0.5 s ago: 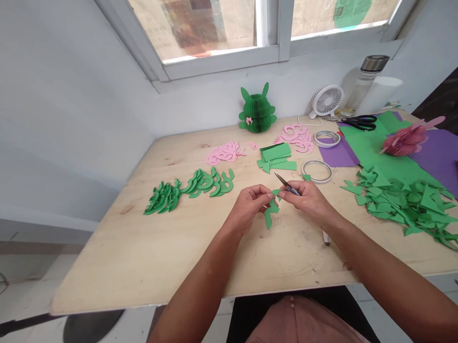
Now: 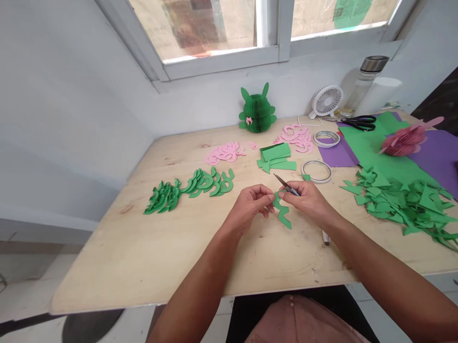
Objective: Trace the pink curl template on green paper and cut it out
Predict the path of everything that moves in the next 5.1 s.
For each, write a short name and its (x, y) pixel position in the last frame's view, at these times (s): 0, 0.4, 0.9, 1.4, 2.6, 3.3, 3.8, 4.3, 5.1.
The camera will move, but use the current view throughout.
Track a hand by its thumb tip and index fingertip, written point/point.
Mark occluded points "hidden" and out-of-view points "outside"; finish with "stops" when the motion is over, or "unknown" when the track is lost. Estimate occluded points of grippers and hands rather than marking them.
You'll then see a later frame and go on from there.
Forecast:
blue-handled thread snips: (288, 187) (290, 185) (281, 184) (276, 186) (275, 188) (275, 187) (275, 187) stops
green paper curl cutout: (282, 209) (280, 205) (273, 192) (275, 190) (274, 189) (273, 189) (273, 189) (273, 190) (274, 185)
left hand: (279, 198)/(274, 200) (273, 193)/(268, 196) (262, 182)/(259, 185) stops
right hand: (278, 194)/(282, 200) (287, 176)/(282, 193) (280, 186)/(280, 197) (277, 192)/(272, 198) (277, 193)/(280, 201) (277, 191)/(275, 198) (277, 191)/(276, 199) stops

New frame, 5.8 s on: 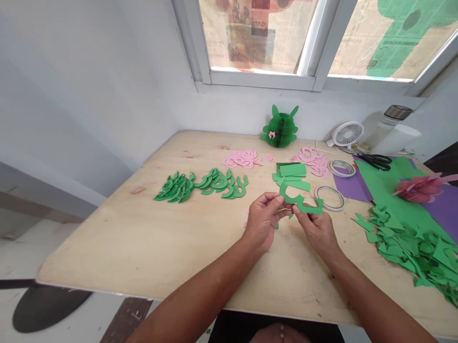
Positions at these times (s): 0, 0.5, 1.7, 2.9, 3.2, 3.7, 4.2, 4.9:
right hand: (294, 209)/(295, 224) (294, 209)/(292, 221) (293, 210)/(303, 224) (291, 211)/(296, 223) (292, 210)/(298, 224) (292, 211)/(297, 224) (294, 208)/(304, 231) (300, 201)/(300, 216)

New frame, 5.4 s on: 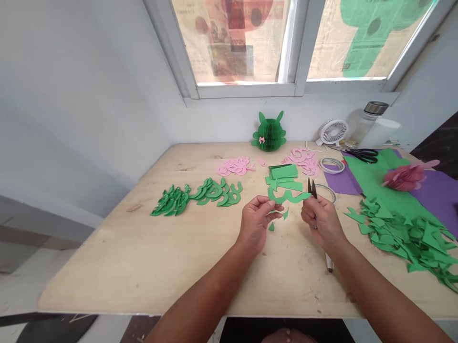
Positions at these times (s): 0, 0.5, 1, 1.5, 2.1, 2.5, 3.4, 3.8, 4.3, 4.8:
blue-handled thread snips: (313, 196) (318, 194) (311, 200) (317, 195) (317, 196) (344, 189) (325, 269) (317, 275) stops
green paper curl cutout: (288, 196) (287, 197) (284, 199) (260, 208) (226, 228) (222, 232) (235, 225) (235, 229) (228, 227) (209, 236)
pink curl template: (244, 231) (244, 231) (244, 231) (244, 231) (244, 231) (244, 231) (244, 231) (246, 227) (234, 231) (217, 238)
left hand: (277, 201)/(271, 204) (278, 203)/(271, 204) (281, 202)/(269, 206) (270, 211)/(263, 214) (227, 234)/(223, 218) (206, 259)/(221, 234) (239, 251)/(237, 230) (251, 266)/(253, 245) (241, 262)/(242, 237) (231, 259)/(234, 234)
right hand: (304, 194)/(312, 210) (306, 193)/(309, 206) (299, 198)/(299, 207) (307, 197)/(302, 201) (305, 198)/(303, 202) (329, 188)/(323, 191) (314, 273)/(308, 276) (306, 278)/(301, 282) stops

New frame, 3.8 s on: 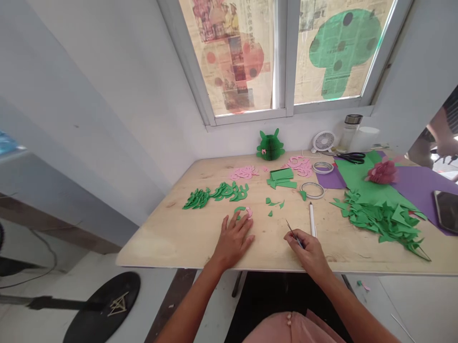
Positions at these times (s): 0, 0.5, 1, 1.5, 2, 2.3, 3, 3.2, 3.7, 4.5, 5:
blue-handled thread snips: (296, 237) (293, 237) (295, 238) (296, 234) (302, 226) (299, 228) (311, 225) (315, 224) (317, 226) (325, 233) (328, 238)
green paper curl cutout: (239, 211) (234, 211) (220, 213) (219, 219) stops
pink curl template: (248, 213) (239, 214) (226, 214) (226, 218) stops
thin green paper sliver: (282, 204) (282, 204) (282, 204) (282, 204) (282, 204) (282, 204) (282, 204) (282, 204) (282, 204) (282, 204) (280, 216)
green paper offcut: (270, 201) (270, 201) (270, 201) (270, 201) (273, 202) (273, 203) (275, 202) (276, 201) (278, 200) (278, 200) (281, 210)
triangular green paper scrap: (303, 194) (303, 194) (303, 194) (303, 194) (303, 194) (303, 194) (301, 194) (290, 190) (282, 205) stops
left hand: (251, 237)/(253, 224) (244, 236)/(245, 220) (236, 232)/(238, 216) (255, 229)/(259, 224) (272, 209)/(276, 202) (277, 218)/(280, 209) (298, 196)/(302, 197) (287, 196)/(289, 198) (269, 204)/(273, 204) (266, 214)/(283, 204) (270, 212)/(272, 217)
right hand: (287, 238)/(285, 244) (284, 237)/(285, 245) (286, 237)/(286, 245) (287, 233)/(286, 242) (291, 223)/(289, 231) (288, 227)/(286, 234) (299, 222)/(296, 228) (304, 221)/(300, 226) (305, 223)/(302, 228) (312, 229)/(308, 235) (315, 234)/(309, 240)

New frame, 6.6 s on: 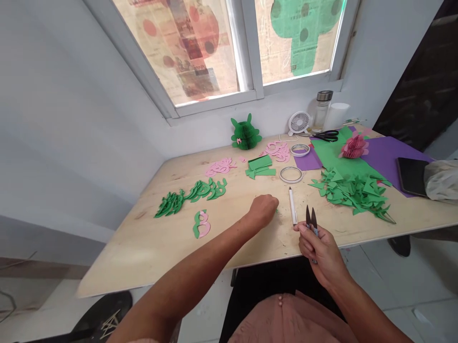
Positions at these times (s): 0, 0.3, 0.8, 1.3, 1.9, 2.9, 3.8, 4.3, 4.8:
blue-handled thread snips: (312, 227) (323, 228) (343, 225) (318, 222) (303, 226) (269, 183) (298, 166) (301, 167) (308, 175)
green paper curl cutout: (196, 225) (196, 225) (196, 225) (201, 209) (231, 208) (211, 211) stops
pink curl template: (204, 224) (204, 224) (204, 224) hidden hidden (222, 215) (206, 218) (225, 218) (228, 221)
triangular green paper scrap: (276, 209) (284, 201) hidden hidden hidden hidden hidden hidden hidden
left hand: (268, 210)/(272, 213) (273, 203)/(278, 206) (322, 181)/(324, 183) (225, 221)/(225, 208) (232, 216)/(236, 207) (214, 226)/(215, 223) (205, 230)/(203, 229) (225, 232)/(224, 233) (227, 235)/(225, 236)
right hand: (299, 225)/(296, 231) (307, 226)/(301, 232) (324, 224)/(319, 230) (308, 222)/(306, 224) (295, 224)/(294, 226) (272, 188)/(272, 183) (299, 170)/(303, 164) (302, 171)/(309, 169) (308, 178)/(313, 175)

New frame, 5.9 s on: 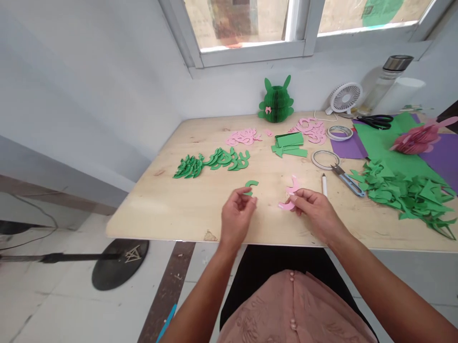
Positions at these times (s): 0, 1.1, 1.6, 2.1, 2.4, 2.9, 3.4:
green paper curl cutout: (250, 189) (267, 194) (272, 192) (276, 187) stops
pink curl template: (291, 193) (288, 195) (283, 193) (282, 189) stops
left hand: (256, 198)/(251, 189) (261, 187)/(252, 187) (265, 194)/(258, 191) (273, 199)/(272, 199) (275, 200)/(277, 199) (279, 205)/(279, 199) (275, 200)/(276, 201)
right hand: (288, 196)/(288, 202) (285, 196)/(285, 203) (281, 196)/(279, 199) (281, 191)/(278, 194) (280, 192)/(279, 196) (281, 194)/(278, 197) (283, 191)/(285, 182)

